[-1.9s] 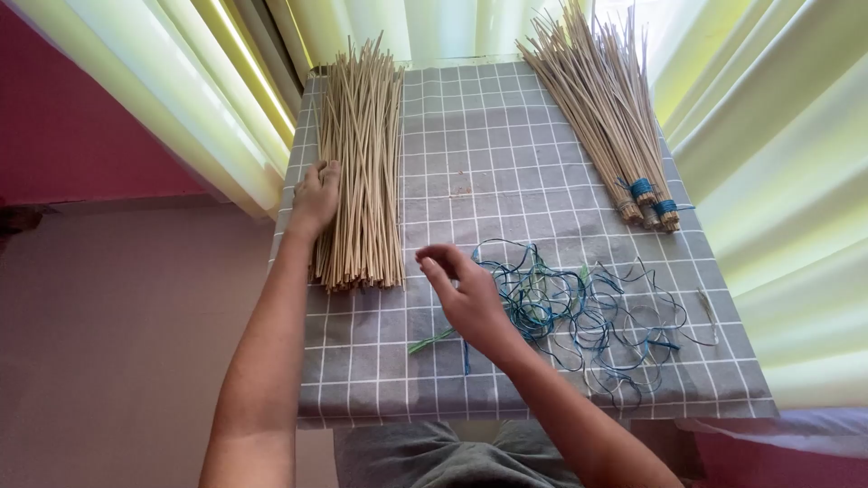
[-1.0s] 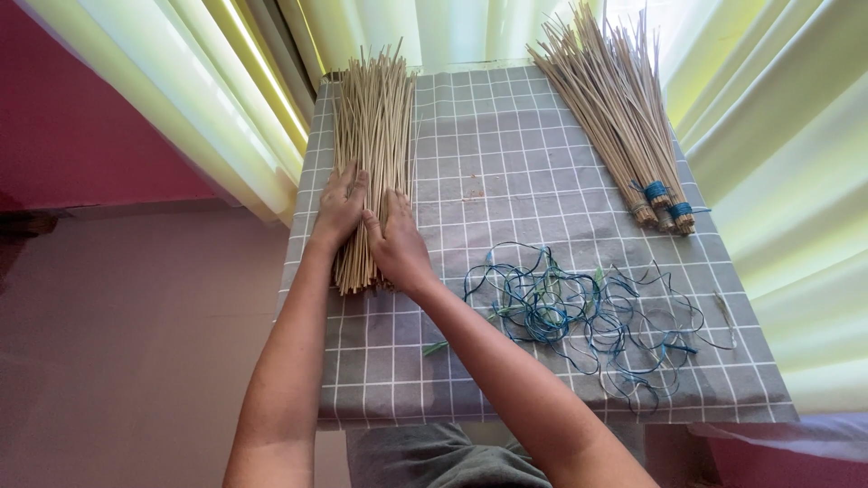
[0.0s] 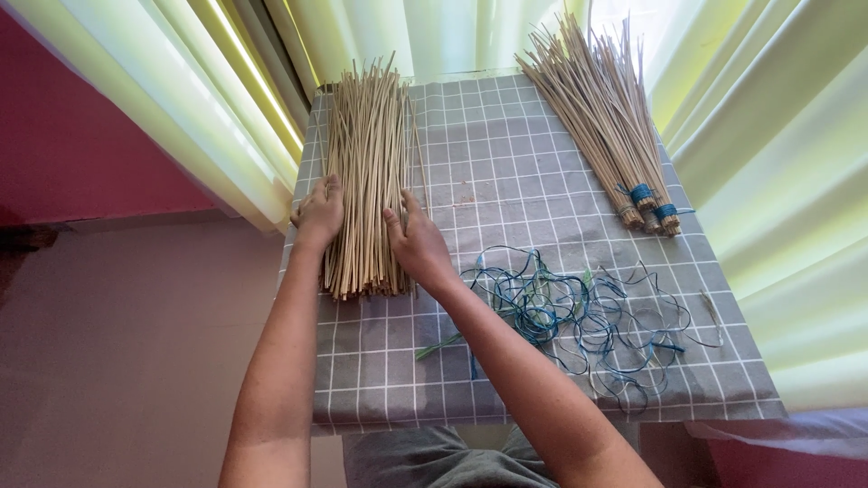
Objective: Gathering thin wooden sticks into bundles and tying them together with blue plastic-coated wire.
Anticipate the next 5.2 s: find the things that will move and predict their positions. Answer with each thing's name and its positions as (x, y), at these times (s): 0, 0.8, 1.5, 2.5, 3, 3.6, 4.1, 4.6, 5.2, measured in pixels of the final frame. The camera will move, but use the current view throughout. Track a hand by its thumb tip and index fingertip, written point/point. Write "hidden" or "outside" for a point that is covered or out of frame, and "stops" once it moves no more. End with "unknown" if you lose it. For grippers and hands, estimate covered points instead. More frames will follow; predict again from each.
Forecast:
slim bundle of wooden sticks: (609, 119) (609, 119) (609, 119) (621, 112) (626, 101) (494, 149) (464, 183) (451, 183) (474, 182)
blue binding wire: (640, 192) (640, 192) (640, 192) hidden hidden (558, 334) (486, 352) (476, 351) (472, 359)
left hand: (336, 172)/(330, 180) (341, 169)/(332, 181) (492, 228)/(486, 176) (521, 405)/(529, 393) (518, 388)/(527, 378) (476, 261)/(513, 238) (479, 235)/(491, 237) (466, 235)/(478, 240) (480, 241)/(490, 251)
right hand: (384, 209)/(402, 192) (411, 225)/(408, 194) (494, 155)/(425, 160) (623, 154)/(659, 141) (635, 149)/(661, 157) (557, 284)/(517, 298) (516, 311)/(506, 303) (502, 349)/(486, 342) (487, 357)/(479, 347)

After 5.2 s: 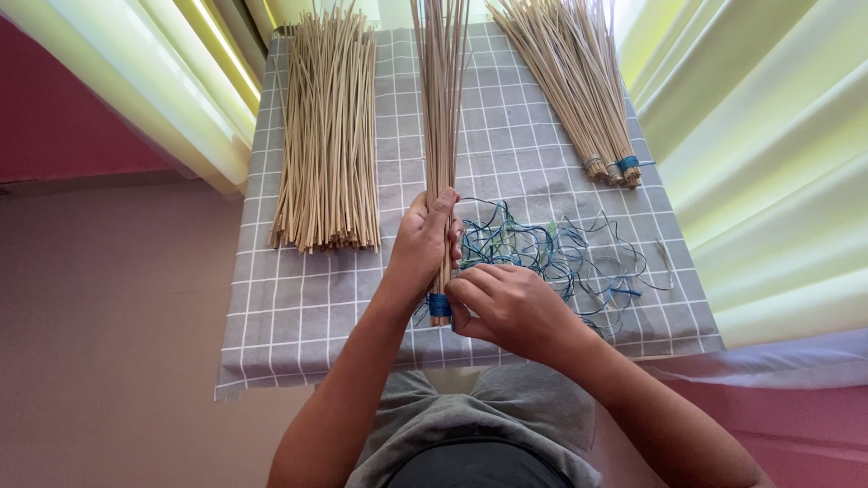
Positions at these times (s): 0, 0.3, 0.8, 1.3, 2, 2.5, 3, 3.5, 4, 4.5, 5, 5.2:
slim bundle of wooden sticks: (441, 129) (405, 123) (313, 125) (283, 124) (220, 146) (230, 146) (243, 150) (235, 156) (253, 147) (234, 158) (405, 149) (388, 145)
blue binding wire: (439, 305) (442, 296) (461, 279) (442, 261) (445, 246) (470, 259) (492, 264) (489, 271) (485, 276) (502, 270) stops
left hand: (447, 189)/(458, 201) (423, 182)/(437, 191) (393, 187)/(402, 194) (363, 173)/(370, 178) (348, 186)/(352, 180) (396, 208)/(406, 209) (393, 206)/(407, 209) (364, 201)/(377, 203) (378, 206)/(392, 209) (362, 206)/(372, 206) (452, 242)/(462, 247) (428, 218)/(436, 212)
right hand: (454, 303)/(446, 293) (467, 289)/(469, 283) (488, 267)/(464, 267) (478, 283)/(466, 281) (552, 234)/(566, 208) (452, 266)/(453, 227) (473, 278)/(484, 243) (512, 272)/(511, 254) (483, 280)/(471, 257) (555, 252)/(551, 226) (442, 306)/(446, 322) (433, 308)/(436, 319)

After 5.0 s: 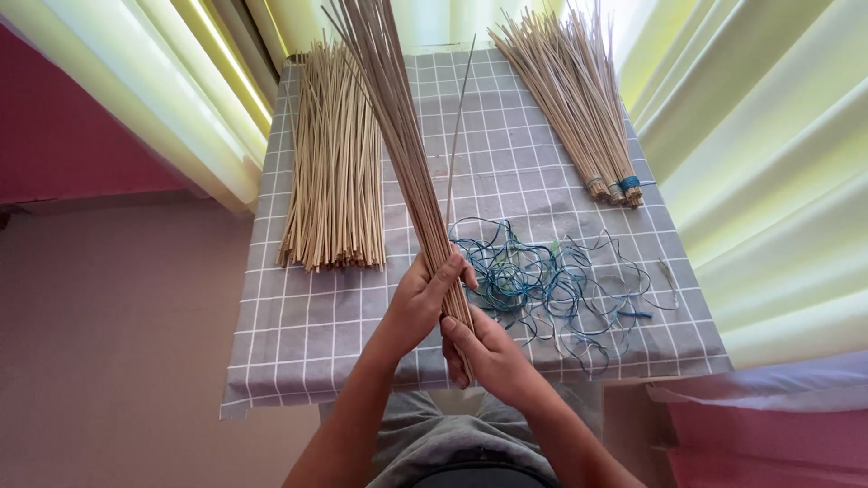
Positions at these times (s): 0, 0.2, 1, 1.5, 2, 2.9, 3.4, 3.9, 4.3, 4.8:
pile of loose wooden sticks: (336, 156) (336, 156) (336, 156) (336, 156) (368, 117) (345, 116) (326, 126) (281, 52) (280, 63) (290, 86)
slim bundle of wooden sticks: (410, 169) (393, 165) (319, 117) (328, 128) (333, 135) hidden hidden hidden hidden hidden
left hand: (456, 258)/(465, 263) (432, 236)/(440, 230) (337, 144)/(330, 160) (355, 146)/(331, 161) (358, 148)/(314, 134) (355, 141)/(318, 157) (283, 152)/(288, 155) (327, 139)/(321, 135) (345, 151)/(327, 130) (353, 159)/(332, 134)
right hand: (446, 322)/(450, 338) (437, 324)/(440, 335) (448, 335)/(441, 310) (441, 345)/(431, 322) (434, 345)/(424, 322) (428, 346)/(419, 323) (414, 301)/(408, 285) (343, 156)/(367, 153) (330, 180)/(357, 155) (350, 190)/(362, 157)

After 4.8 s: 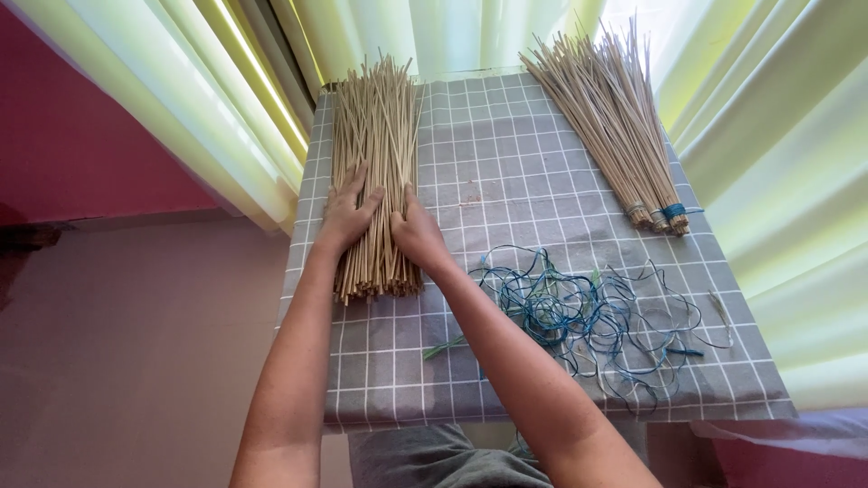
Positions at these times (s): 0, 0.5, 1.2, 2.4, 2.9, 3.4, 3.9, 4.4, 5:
left hand: (388, 188)/(367, 163) (375, 175)/(356, 163) (396, 194)/(358, 168) (386, 186)/(357, 170) (374, 177)/(350, 172) (367, 178)/(345, 177) (359, 175)/(346, 176) (434, 291)/(429, 252) (435, 318)/(451, 278)
right hand: (385, 221)/(397, 186) (396, 204)/(418, 180) (398, 213)/(406, 179) (401, 223)/(404, 174) (398, 214)/(412, 182) (400, 212)/(406, 186) (415, 209)/(414, 184) (432, 220)/(431, 221) (453, 228)/(447, 222)

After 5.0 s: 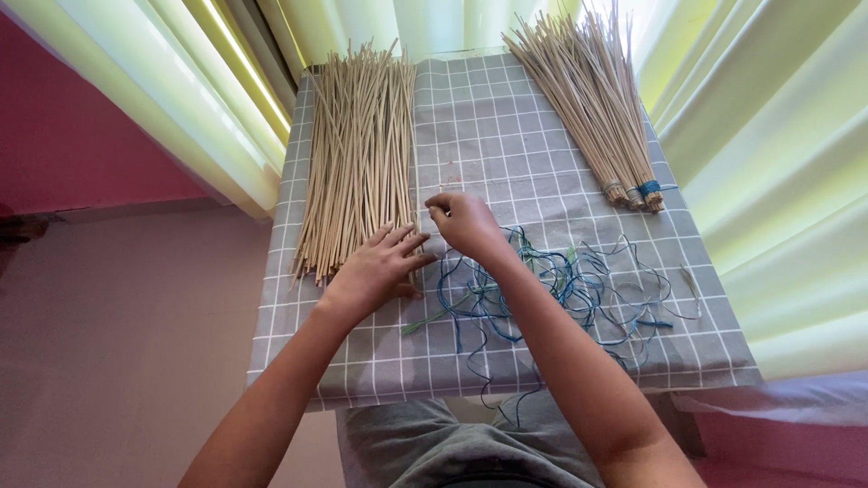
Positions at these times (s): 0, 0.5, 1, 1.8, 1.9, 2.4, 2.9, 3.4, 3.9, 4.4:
stick bundle tied with white string: (568, 111) (568, 111) (568, 111) (579, 108) (583, 103) (548, 148) (453, 187) (588, 116) (578, 146) (582, 148)
left hand: (416, 299)/(431, 259) (422, 285)/(423, 250) (458, 310)/(463, 281) (457, 373)/(463, 343) (453, 369)/(460, 341) (484, 322)/(496, 288) (502, 258)/(513, 257) (474, 314)/(483, 305) (466, 330)/(474, 322) (466, 332)/(474, 324)
right hand: (432, 210)/(427, 205) (513, 237)/(499, 229) (631, 152)/(633, 156) (595, 148)/(618, 135) (599, 148)/(627, 134) (594, 247)/(581, 248) (494, 321)/(494, 276) (595, 172)/(618, 149) (608, 206)/(619, 190) (609, 211)/(630, 190)

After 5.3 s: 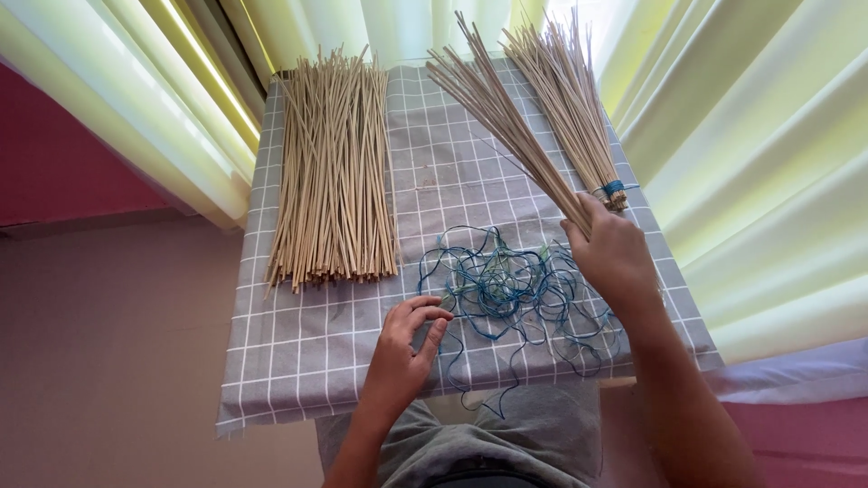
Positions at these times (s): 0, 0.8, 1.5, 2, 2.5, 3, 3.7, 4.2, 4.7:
stick bundle tied with white string: (533, 159) (553, 162) (416, 190) (382, 182) (390, 174) (374, 191) (376, 200) stops
tangle of blue wires: (515, 283) (515, 283) (515, 283) (515, 283) (515, 283) (515, 283) (501, 279) (497, 267) (503, 275)
left hand: (444, 323)/(452, 317) (446, 324)/(453, 316) (450, 205)/(460, 236) (382, 187)/(424, 181) (414, 188)/(415, 205) (397, 202)/(398, 214) (402, 217)/(404, 227) stops
right hand: (563, 223)/(580, 191) (573, 229)/(595, 201) (471, 266)/(447, 264) (466, 319)/(450, 297) (465, 292)/(458, 279) (516, 367)/(497, 342) (511, 339)/(513, 335) (544, 228)/(548, 227) (574, 275)/(575, 269)

